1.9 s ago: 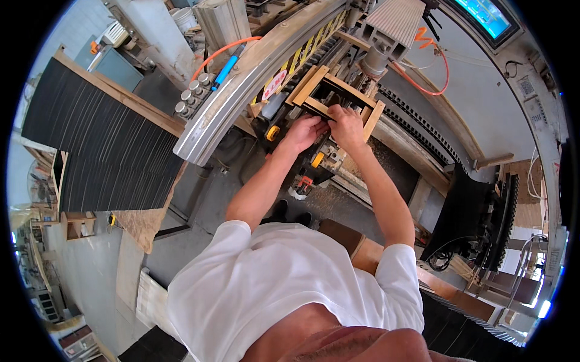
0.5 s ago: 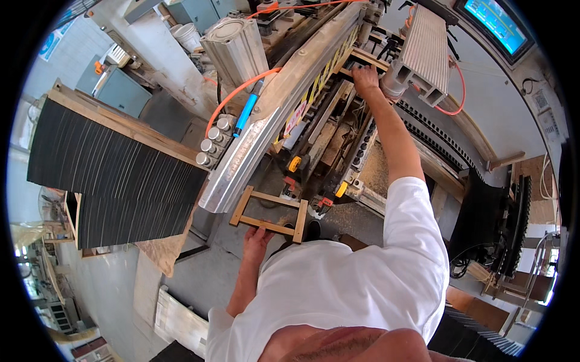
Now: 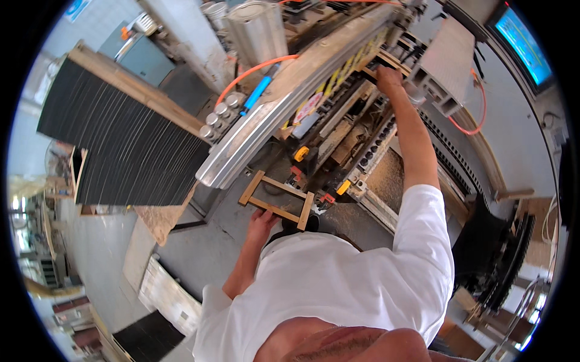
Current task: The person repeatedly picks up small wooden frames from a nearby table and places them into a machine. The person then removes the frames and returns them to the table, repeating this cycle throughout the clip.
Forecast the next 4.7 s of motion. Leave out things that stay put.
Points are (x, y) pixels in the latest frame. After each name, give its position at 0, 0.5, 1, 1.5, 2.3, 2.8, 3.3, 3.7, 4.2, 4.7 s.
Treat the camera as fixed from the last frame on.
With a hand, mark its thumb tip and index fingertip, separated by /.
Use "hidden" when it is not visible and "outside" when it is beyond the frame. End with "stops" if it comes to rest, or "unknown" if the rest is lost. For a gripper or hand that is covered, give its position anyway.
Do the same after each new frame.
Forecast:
small wooden frame: (277, 200) (252, 193) (131, 200) (85, 141) (74, 165) stops
small wooden frame: (387, 70) (390, 71) (393, 71) (396, 77) (396, 77) (396, 77) (396, 77) (396, 77) (391, 89) (369, 120)
small wooden frame: hidden hidden hidden hidden hidden hidden hidden (455, 360) (449, 250) (382, 122)
left hand: (269, 210)/(272, 206) (247, 209)/(247, 201) (120, 236)/(118, 222) (66, 172)/(69, 166) (148, 204)/(159, 198) (315, 240)/(321, 236) (349, 143)/(351, 144) (384, 85)/(384, 95) (381, 89)/(381, 95) (355, 140)/(361, 135)
right hand: (382, 77)/(379, 73) (390, 79)/(387, 70) (390, 76)/(389, 70) (345, 118)/(347, 112) (349, 261)/(353, 254) unknown

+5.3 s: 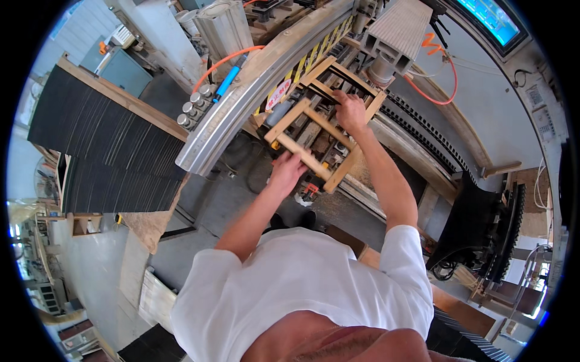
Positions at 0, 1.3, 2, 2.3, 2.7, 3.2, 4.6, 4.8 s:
small wooden frame: (314, 145) (256, 196) (260, 196) (257, 193) stops
small wooden frame: (343, 91) (350, 78) (353, 72) (357, 69) (358, 62) stops
left hand: (298, 153)/(303, 147) (241, 206)/(247, 202) (245, 204)/(251, 202) (243, 201)/(249, 199) (245, 198)/(251, 197) (246, 201)/(251, 200) (252, 196)/(255, 196) (250, 197)/(253, 197)
right hand: (340, 108)/(337, 95) (348, 93)/(342, 79) (345, 78)/(341, 72) (345, 76)/(344, 71) (348, 69)/(345, 66) (347, 65)/(342, 55) (355, 67)/(352, 64) (356, 68)/(353, 65)

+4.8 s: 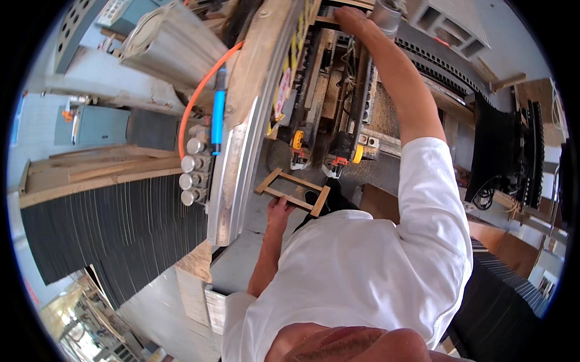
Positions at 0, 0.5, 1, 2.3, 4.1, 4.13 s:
small wooden frame: (292, 192) (290, 193) (289, 196) (297, 206) (92, 278) (94, 283)
left hand: (283, 197)/(286, 195) (278, 197)/(280, 195) (279, 202)/(281, 200) (294, 210)/(294, 208) (87, 286)/(92, 278) (88, 291)/(92, 281)
right hand: (343, 22)/(338, 19) (323, 21)/(317, 15) (337, 15)/(331, 10) (334, 17)/(328, 15) (315, 201)/(311, 193) (315, 205)/(311, 198)

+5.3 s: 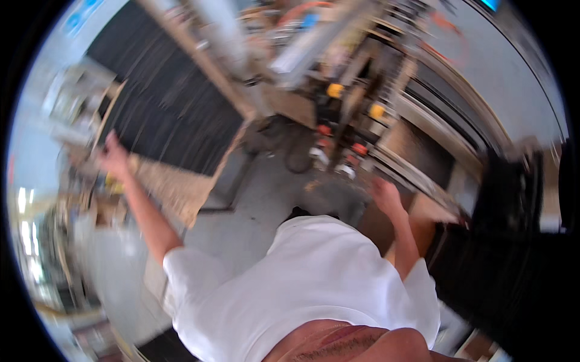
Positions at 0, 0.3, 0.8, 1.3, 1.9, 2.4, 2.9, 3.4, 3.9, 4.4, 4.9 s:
small wooden frame: (385, 34) (385, 34) (385, 34) (396, 43) (376, 65) (371, 68) (344, 121) (326, 121) (319, 131) (323, 137) (310, 143)
small wooden frame: hidden hidden hidden hidden (396, 60) (380, 61) (382, 52) (385, 38) (384, 37) (382, 38) (385, 32)
left hand: (112, 132)/(108, 146) (259, 105)/(271, 101) (374, 52)/(379, 59) (383, 38)/(379, 45) (369, 80)/(371, 76) (360, 77)/(363, 75) (324, 131)/(329, 128) (303, 139)/(307, 135) (302, 144)/(304, 143) (307, 144)/(311, 145) (300, 153)/(302, 153)
right hand: (372, 191)/(374, 182) (460, 184)/(474, 166) unknown

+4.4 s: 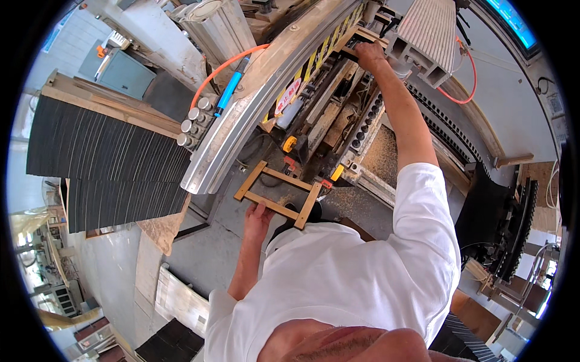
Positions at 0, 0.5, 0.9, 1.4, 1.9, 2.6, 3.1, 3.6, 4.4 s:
small wooden frame: (278, 195) (266, 197) (216, 211) (71, 233) (72, 162) (61, 201) stops
small wooden frame: (369, 49) (371, 47) (373, 43) (375, 55) (375, 55) (375, 55) (375, 55) (375, 55) (369, 64)
left hand: (262, 200)/(267, 197) (256, 207)/(259, 204) (215, 229)/(216, 224) (68, 257)/(68, 247) (60, 187)/(66, 183) (236, 217)/(245, 212) (310, 190)/(316, 190) (350, 86)/(351, 89) (355, 68)/(354, 73)
right hand: (369, 49)/(366, 46) (367, 54)/(363, 53) (367, 55)/(366, 51) (332, 54)/(336, 50) (301, 181)/(302, 177) (471, 340)/(497, 333) unknown

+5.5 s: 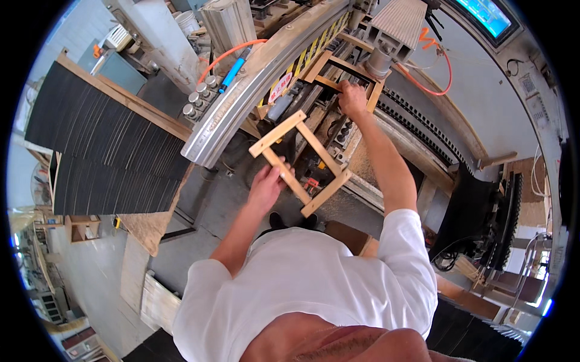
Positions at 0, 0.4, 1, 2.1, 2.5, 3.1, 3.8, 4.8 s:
small wooden frame: (300, 163) (257, 186) (247, 193) (230, 196) (118, 224) (54, 169) (50, 172) (50, 172)
small wooden frame: (343, 81) (348, 69) (353, 55) (351, 52) (358, 53) (356, 58) stops
left hand: (277, 167)/(284, 160) (240, 194)/(246, 188) (231, 200)/(236, 197) (225, 208)/(226, 205) (118, 245)/(122, 233) (46, 179)/(50, 175) (110, 232)/(116, 226) (317, 96)/(321, 99)
right hand: (343, 94)/(341, 87) (342, 81)/(342, 74) (350, 61)/(348, 59) (345, 59)/(344, 58) (346, 55)/(348, 48) (277, 139)/(276, 132) (393, 251)/(407, 242) unknown

